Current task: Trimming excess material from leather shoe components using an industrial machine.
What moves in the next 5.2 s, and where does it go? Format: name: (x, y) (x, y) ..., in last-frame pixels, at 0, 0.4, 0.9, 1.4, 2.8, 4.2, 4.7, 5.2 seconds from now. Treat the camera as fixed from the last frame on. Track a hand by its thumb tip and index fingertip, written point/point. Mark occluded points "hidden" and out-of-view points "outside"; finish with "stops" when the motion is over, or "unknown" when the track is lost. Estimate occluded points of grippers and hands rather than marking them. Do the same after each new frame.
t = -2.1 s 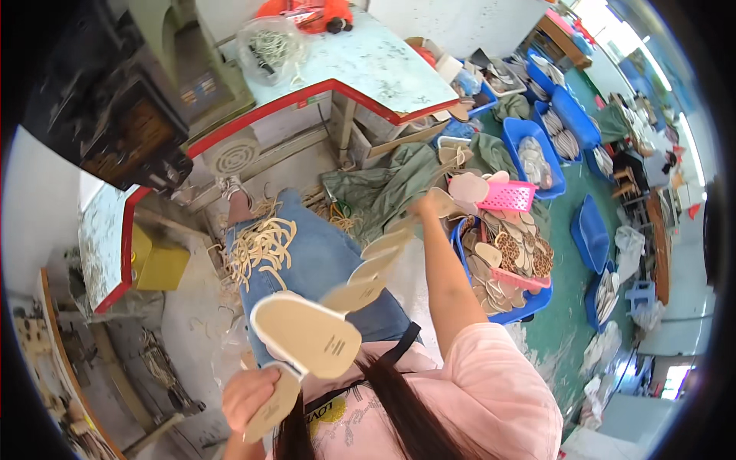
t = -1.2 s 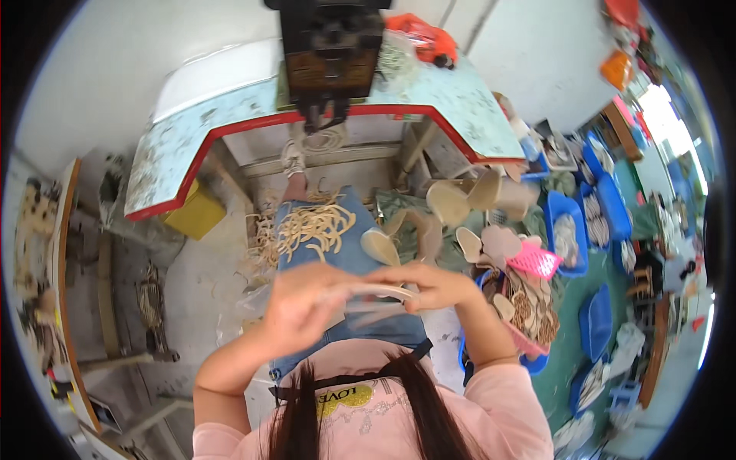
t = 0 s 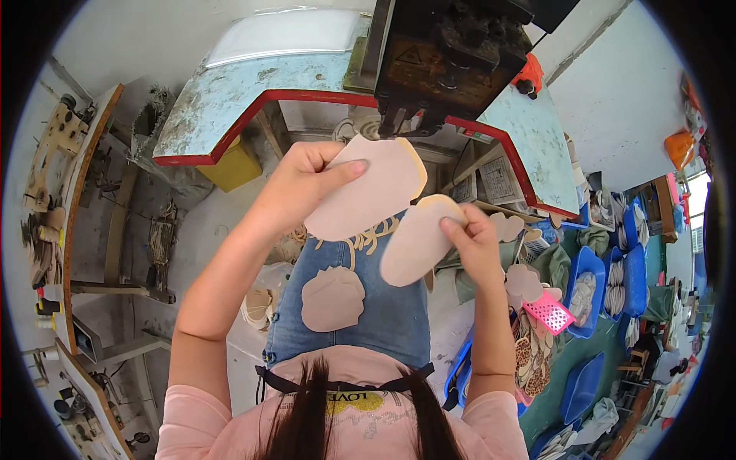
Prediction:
beige leather insole piece: (368, 187) (385, 194) (403, 192) (324, 169) (330, 297) hidden hidden hidden
beige leather insole piece: (421, 239) (471, 193) (463, 156) (441, 176) (373, 195) (336, 296) stops
beige leather insole piece: hidden hidden hidden hidden (468, 185) (387, 179) (393, 198) (399, 193)
beige leather insole piece: hidden hidden hidden hidden hidden hidden (468, 219) (468, 162)
chain of linked beige insoles: hidden (444, 236) (491, 222) (479, 223) (439, 220) (408, 228) (439, 233) (487, 223)
left hand: (363, 166)/(370, 169) (363, 181)/(372, 171) (381, 209)/(389, 194) (296, 153)/(300, 139) (358, 179)/(367, 171) (378, 155)/(390, 164) (378, 175)/(387, 173) (372, 203)/(380, 193)
right hand: (444, 222)/(441, 217) (482, 149)/(478, 147) (459, 90)/(455, 86) (449, 126)/(447, 118) (469, 140)/(472, 135) (424, 154)/(427, 163) (473, 186)/(469, 181) (454, 103)/(453, 95)

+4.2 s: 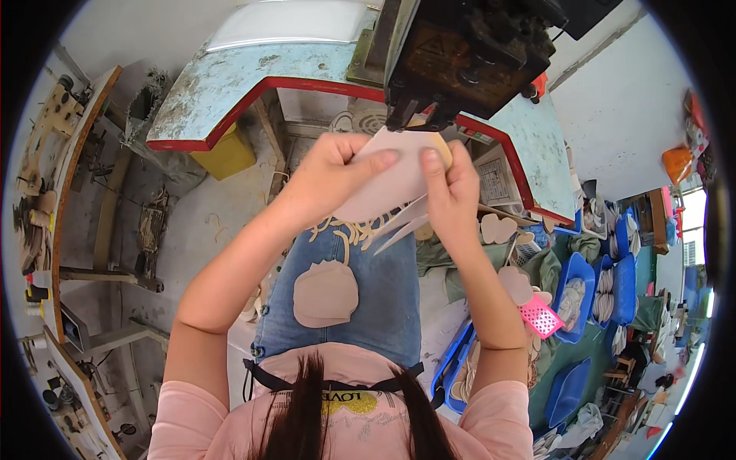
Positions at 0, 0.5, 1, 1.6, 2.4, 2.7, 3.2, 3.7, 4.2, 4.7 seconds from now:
beige leather insole piece: (391, 172) (397, 192) (402, 187) (331, 185) (328, 292) (328, 292) (328, 292) (328, 292) (328, 292) hidden
beige leather insole piece: hidden (471, 219) (478, 160) (456, 176) (367, 180) (397, 192) (398, 187) (412, 185) (340, 194) (327, 290)
beige leather insole piece: hidden hidden hidden hidden hidden (473, 214) (471, 154) (475, 150) (454, 174) (401, 172)
chain of linked beige insoles: (408, 224) (439, 231) (488, 224) (482, 220) (496, 227) (498, 232) (486, 218) (492, 218) (495, 209) (421, 222)
left hand: (383, 147)/(393, 158) (381, 168)/(390, 166) (374, 196)/(382, 187) (300, 155)/(308, 146) (372, 154)/(379, 153) (381, 168)/(390, 164) (369, 203)/(376, 189) (389, 209)/(397, 192) (312, 167)/(324, 162) (365, 164)/(374, 170)
right hand: (429, 150)/(430, 159) (475, 185)/(471, 180) (463, 100)/(461, 92) (446, 120)/(451, 125) (398, 199)/(393, 180) (482, 185)/(480, 177) (466, 89)/(465, 86) (476, 92)/(471, 86) (457, 125)/(460, 112) (437, 152)/(442, 161)

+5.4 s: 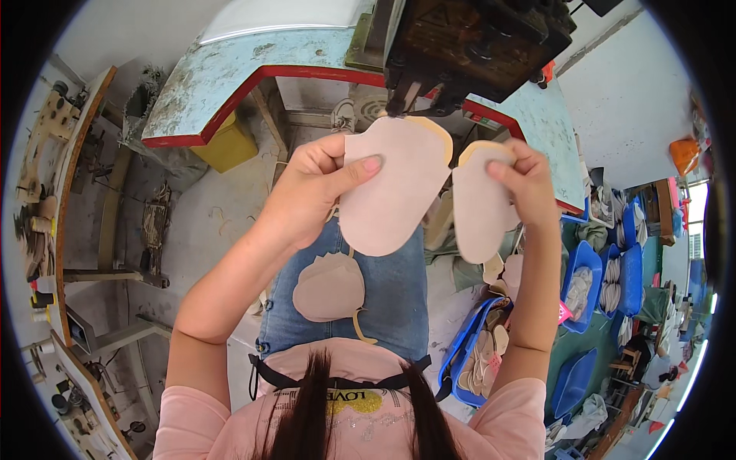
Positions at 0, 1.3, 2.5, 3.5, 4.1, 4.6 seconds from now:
beige leather insole piece: (392, 184) (330, 290) (330, 290) hidden hidden hidden
beige leather insole piece: (482, 201) (423, 167) (402, 176) (327, 285) stops
beige leather insole piece: hidden hidden (475, 144) (389, 156) (389, 180) (401, 175)
beige leather insole piece: hidden hidden hidden hidden (473, 203) (474, 147)
chain of linked beige insoles: (442, 221) (458, 220) (491, 213) (434, 213) (435, 220) (493, 213)
left hand: (376, 159)/(387, 152) (349, 230)/(349, 216) (380, 194)/(384, 179) (364, 137)/(380, 148) (380, 155)/(387, 149) (376, 189)/(383, 177)
right hand: (487, 170)/(486, 160) (447, 127)/(458, 130) (471, 73)/(474, 66) (427, 141)/(432, 150) (477, 177)/(472, 162) (471, 84)/(469, 76)

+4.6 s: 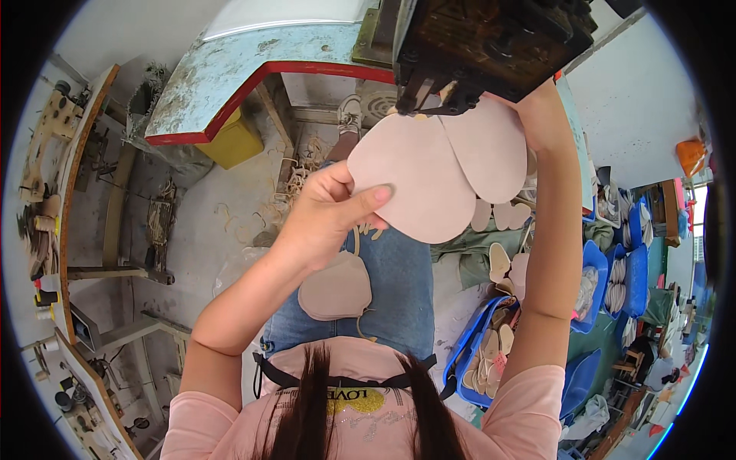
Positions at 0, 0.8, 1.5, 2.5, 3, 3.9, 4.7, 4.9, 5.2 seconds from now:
beige leather insole piece: (412, 176) (335, 285) (335, 285) (335, 285) hidden hidden hidden hidden hidden
beige leather insole piece: (486, 147) (407, 160) (401, 184) (332, 158) (336, 283) (336, 283) (336, 283) (336, 283) hidden
beige leather insole piece: hidden hidden (482, 206) (468, 160) (394, 162) (394, 183) (384, 166) (332, 147) (343, 282)
beige leather insole piece: hidden hidden hidden hidden hidden (465, 209) (474, 145) (467, 166) (430, 168)
chain of linked beige insoles: (503, 214) (436, 207) (449, 211) (432, 186) (419, 210) (493, 217) (496, 211) (506, 219) (488, 211)
left hand: (384, 189)/(391, 175) (357, 176)/(361, 169) (389, 151)/(396, 151) (309, 143)/(314, 130) (365, 152)/(375, 157) (385, 153)/(393, 152) (346, 169)/(352, 155) (307, 140)/(316, 133) (346, 250)/(348, 235)
right hand: (481, 81)/(479, 73) (442, 135)/(449, 142) (486, 177)/(485, 167) (466, 101)/(468, 95) (441, 133)/(450, 151) (474, 184)/(472, 172) (479, 79)/(478, 62) (460, 101)/(462, 92) (453, 119)/(462, 121)

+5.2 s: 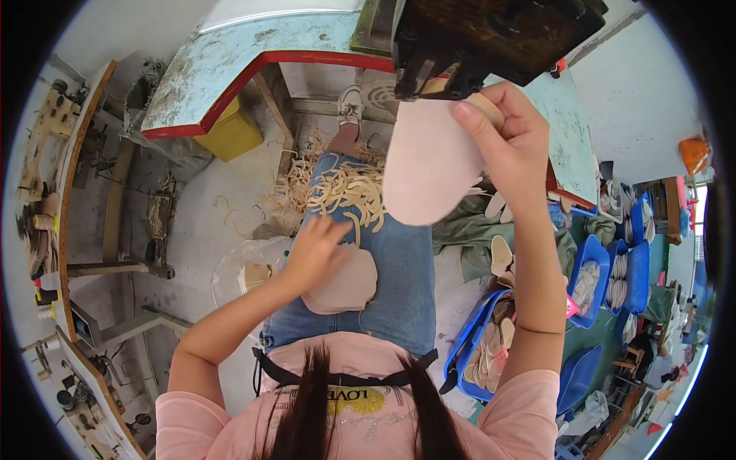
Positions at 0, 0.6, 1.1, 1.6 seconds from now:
beige leather insole piece: (435, 159) (375, 166) (397, 169) (410, 163)
beige leather insole piece: hidden (412, 214) (505, 157) (495, 132)
left hand: (347, 243)/(349, 227) (380, 129)/(388, 133) (368, 154)/(374, 144) (374, 179)/(384, 155)
right hand: (460, 107)/(469, 110) (432, 202)/(426, 179) (505, 104)/(506, 100) (500, 51)/(495, 36)

